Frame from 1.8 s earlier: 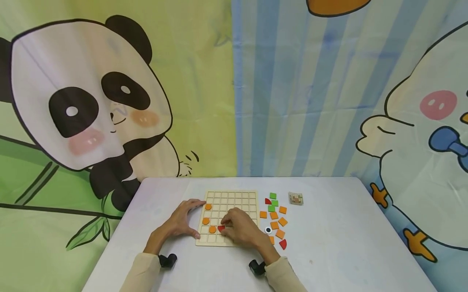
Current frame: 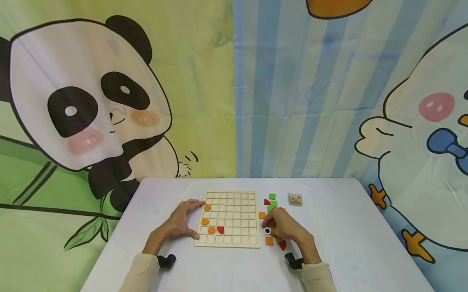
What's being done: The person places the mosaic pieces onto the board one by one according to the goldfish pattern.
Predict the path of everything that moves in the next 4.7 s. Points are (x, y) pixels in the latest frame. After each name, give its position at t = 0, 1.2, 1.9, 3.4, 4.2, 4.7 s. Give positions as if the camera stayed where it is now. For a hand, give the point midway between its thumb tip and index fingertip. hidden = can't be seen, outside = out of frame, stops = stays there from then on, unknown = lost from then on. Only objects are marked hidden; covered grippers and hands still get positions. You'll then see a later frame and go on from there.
black and white eye tile: (268, 231) (258, 224) (238, 225) (222, 222) stops
right hand: (266, 232) (257, 228) (237, 228) (219, 222) stops

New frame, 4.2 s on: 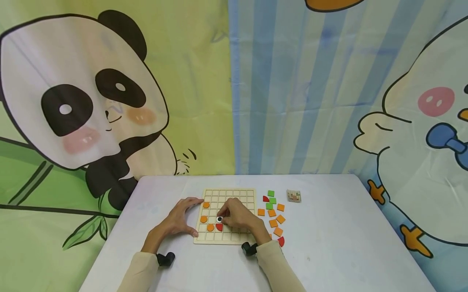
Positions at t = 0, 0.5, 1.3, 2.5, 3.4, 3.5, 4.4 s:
orange square tile: (261, 213) (261, 213) hidden (261, 214) (259, 211) (258, 212) (249, 213)
right hand: (217, 220) (217, 220) (246, 210) (260, 215) (259, 214) (258, 214) (248, 216)

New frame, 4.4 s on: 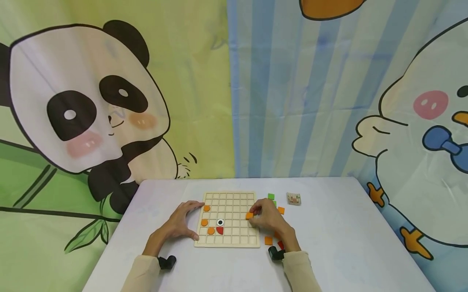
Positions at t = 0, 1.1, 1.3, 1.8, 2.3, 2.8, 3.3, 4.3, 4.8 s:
orange square tile: (249, 216) (239, 214) (237, 213) (235, 214) (230, 215) (227, 213) (225, 213) stops
right hand: (249, 218) (237, 216) (236, 215) (234, 215) (228, 216) (225, 215) (223, 215) stops

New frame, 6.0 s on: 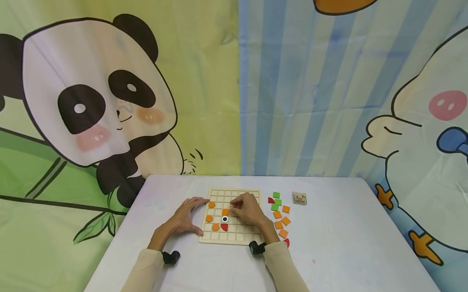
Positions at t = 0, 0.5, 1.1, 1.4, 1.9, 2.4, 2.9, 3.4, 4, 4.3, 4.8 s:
red quarter-circle tile: (271, 200) (271, 200) (271, 199) (271, 199) (270, 199) (259, 200) (249, 202) (238, 207) (229, 205) stops
right hand: (228, 208) (245, 200) (266, 201) (266, 202) (265, 202) (256, 202) (246, 205) (235, 208) (227, 206) stops

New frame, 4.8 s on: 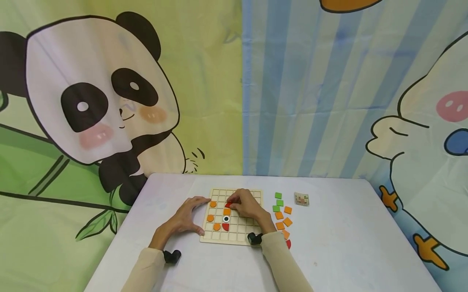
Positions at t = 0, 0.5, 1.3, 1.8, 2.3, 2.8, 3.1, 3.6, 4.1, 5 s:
right hand: (226, 204) (226, 205) (226, 205) (227, 205) (230, 203) (233, 202) (234, 203) (233, 205) (251, 202) (279, 216)

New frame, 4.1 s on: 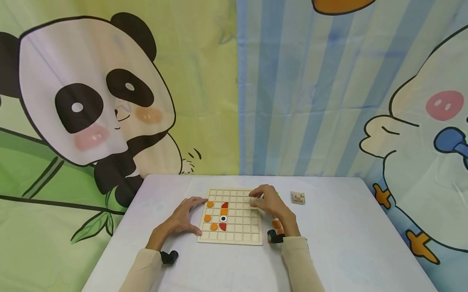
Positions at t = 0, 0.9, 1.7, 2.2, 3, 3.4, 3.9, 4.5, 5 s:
orange square tile: hidden (275, 214) (275, 214) (274, 213) (271, 213) (264, 215) (253, 217) (238, 224) (233, 225)
right hand: (248, 201) (276, 215) (274, 215) (273, 215) (268, 216) (262, 217) (252, 221) (237, 226) (231, 228)

